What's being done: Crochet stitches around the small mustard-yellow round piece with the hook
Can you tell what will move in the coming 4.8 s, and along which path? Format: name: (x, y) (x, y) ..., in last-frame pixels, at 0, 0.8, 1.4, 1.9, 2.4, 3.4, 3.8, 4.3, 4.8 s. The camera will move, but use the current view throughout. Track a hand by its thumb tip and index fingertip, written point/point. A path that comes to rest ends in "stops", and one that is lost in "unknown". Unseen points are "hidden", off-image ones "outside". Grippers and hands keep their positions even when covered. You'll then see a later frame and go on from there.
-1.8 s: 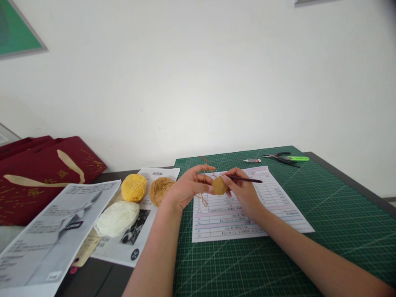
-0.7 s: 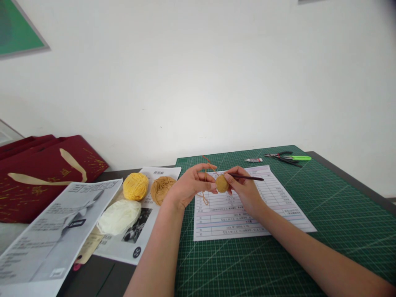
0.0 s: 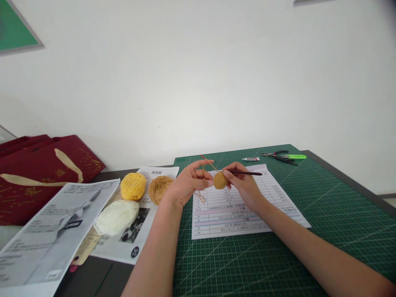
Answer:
crochet hook with dark red handle: (243, 172) (237, 179) (238, 178) (238, 178) (238, 177) (236, 178) (231, 177) (220, 167) (220, 167)
small mustard-yellow round crochet piece: (220, 180) (216, 185) (216, 184) (217, 184) (217, 183) (215, 183) (211, 187) (205, 179) (204, 181)
left hand: (211, 173)/(214, 169) (208, 176)/(213, 168) (208, 174)/(212, 165) (209, 172)/(213, 166) (209, 172)/(212, 166) (211, 171)/(214, 166) (214, 170)/(216, 166) (204, 163)/(206, 156) (204, 163)/(206, 157)

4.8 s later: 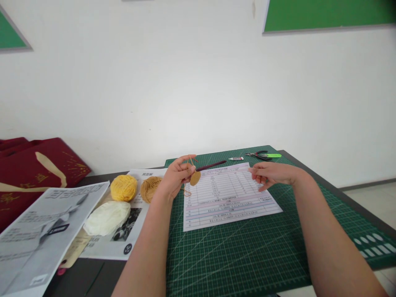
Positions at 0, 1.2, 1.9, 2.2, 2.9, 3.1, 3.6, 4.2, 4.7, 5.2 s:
crochet hook with dark red handle: (209, 166) (218, 170) (218, 169) (210, 161) (207, 158) (206, 158) (206, 158) (206, 158) (205, 159) (205, 162)
small mustard-yellow round crochet piece: (195, 178) (205, 183) (204, 183) (202, 176) (200, 174) (199, 173) (199, 174) stops
left hand: (194, 162)/(197, 157) (203, 168)/(206, 163) (204, 168)/(207, 162) (198, 163)/(200, 157) unknown
right hand: (248, 171)/(248, 176) (209, 171)/(206, 171) (210, 171)/(208, 168) (220, 171)/(216, 179) (208, 198)/(210, 208) (208, 198)/(210, 209) (208, 199)/(209, 211) (207, 199)/(209, 212) (226, 164)/(222, 173) (224, 160)/(223, 159)

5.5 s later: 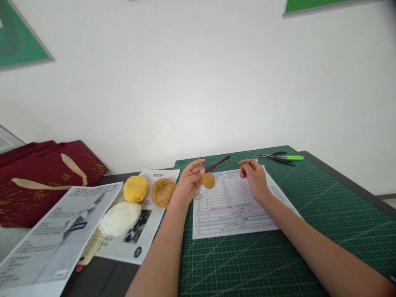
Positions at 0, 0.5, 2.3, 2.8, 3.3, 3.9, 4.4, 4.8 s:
crochet hook with dark red handle: (215, 165) (211, 166) (211, 161) (212, 160) (212, 160) (215, 164) (230, 126) hidden
small mustard-yellow round crochet piece: (209, 181) (206, 181) (206, 175) (206, 174) (207, 175) (207, 178) (196, 159) hidden
left hand: (200, 166)/(204, 161) (198, 167)/(202, 163) (199, 161)/(203, 158) (199, 161)/(202, 158) (200, 161)/(202, 158) (200, 161)/(205, 155) (185, 121)/(190, 103) unknown

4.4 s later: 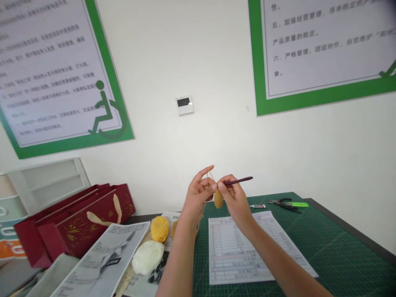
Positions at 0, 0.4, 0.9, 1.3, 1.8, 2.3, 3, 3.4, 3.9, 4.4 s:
crochet hook with dark red handle: (233, 182) (226, 168) (231, 166) (228, 171) (228, 169) (220, 169) (223, 174) (235, 173) (223, 168) (224, 167)
small mustard-yellow round crochet piece: (218, 197) (214, 185) (218, 185) (209, 183) (209, 183) (209, 184) (207, 186) (216, 193) (211, 187) (209, 187)
left hand: (215, 181)/(216, 173) (191, 165)/(199, 156) (196, 172)/(198, 191) (213, 179)/(199, 160) (212, 179)/(199, 163) (215, 179)/(201, 163) (212, 182)/(198, 163) (216, 186)/(211, 164) (213, 181)/(206, 169) (209, 179)/(188, 158)
right hand: (219, 184)/(216, 183) (216, 168)/(215, 170) (220, 168)/(218, 170) (214, 172)/(212, 173) (216, 171)/(215, 171) (220, 166)/(215, 177) (215, 172)/(219, 180) (227, 178)/(222, 178) (216, 166)/(216, 177) (219, 168)/(215, 172)

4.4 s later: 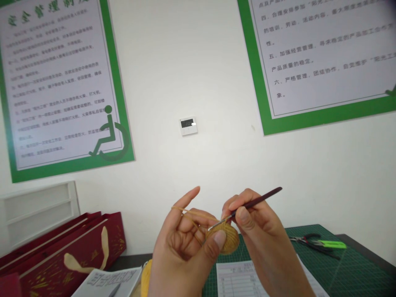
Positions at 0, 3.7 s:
right hand: (238, 208)/(233, 214) (243, 198)/(242, 209)

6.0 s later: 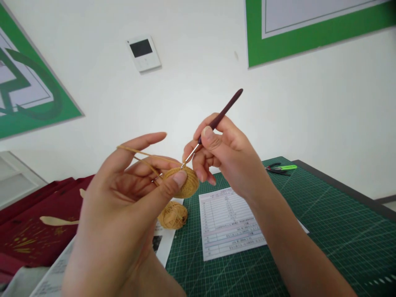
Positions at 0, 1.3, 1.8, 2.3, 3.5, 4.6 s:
crochet hook with dark red handle: (210, 127) (218, 133) (215, 132) (213, 133) (249, 141) (258, 167)
small mustard-yellow round crochet piece: (181, 182) hidden hidden hidden (172, 190) (178, 185)
right hand: (199, 122)/(204, 137) (202, 130)/(207, 142) (201, 128)/(208, 140) (201, 127)/(204, 142) (213, 157)/(206, 153) (211, 168)/(208, 163)

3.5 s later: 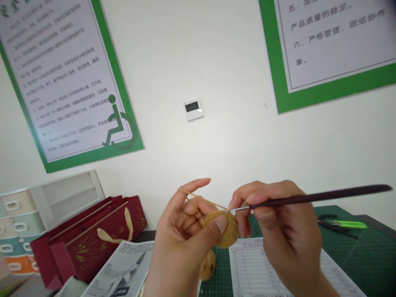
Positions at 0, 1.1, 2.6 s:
crochet hook with dark red handle: (291, 200) (303, 226) (265, 195)
small mustard-yellow round crochet piece: (222, 229) (231, 227) (229, 225)
left hand: (228, 212)/(207, 181) (240, 216)/(210, 178) (235, 213)/(205, 176)
right hand: (258, 206)/(255, 205) (257, 216)/(257, 214) (245, 197)/(246, 204)

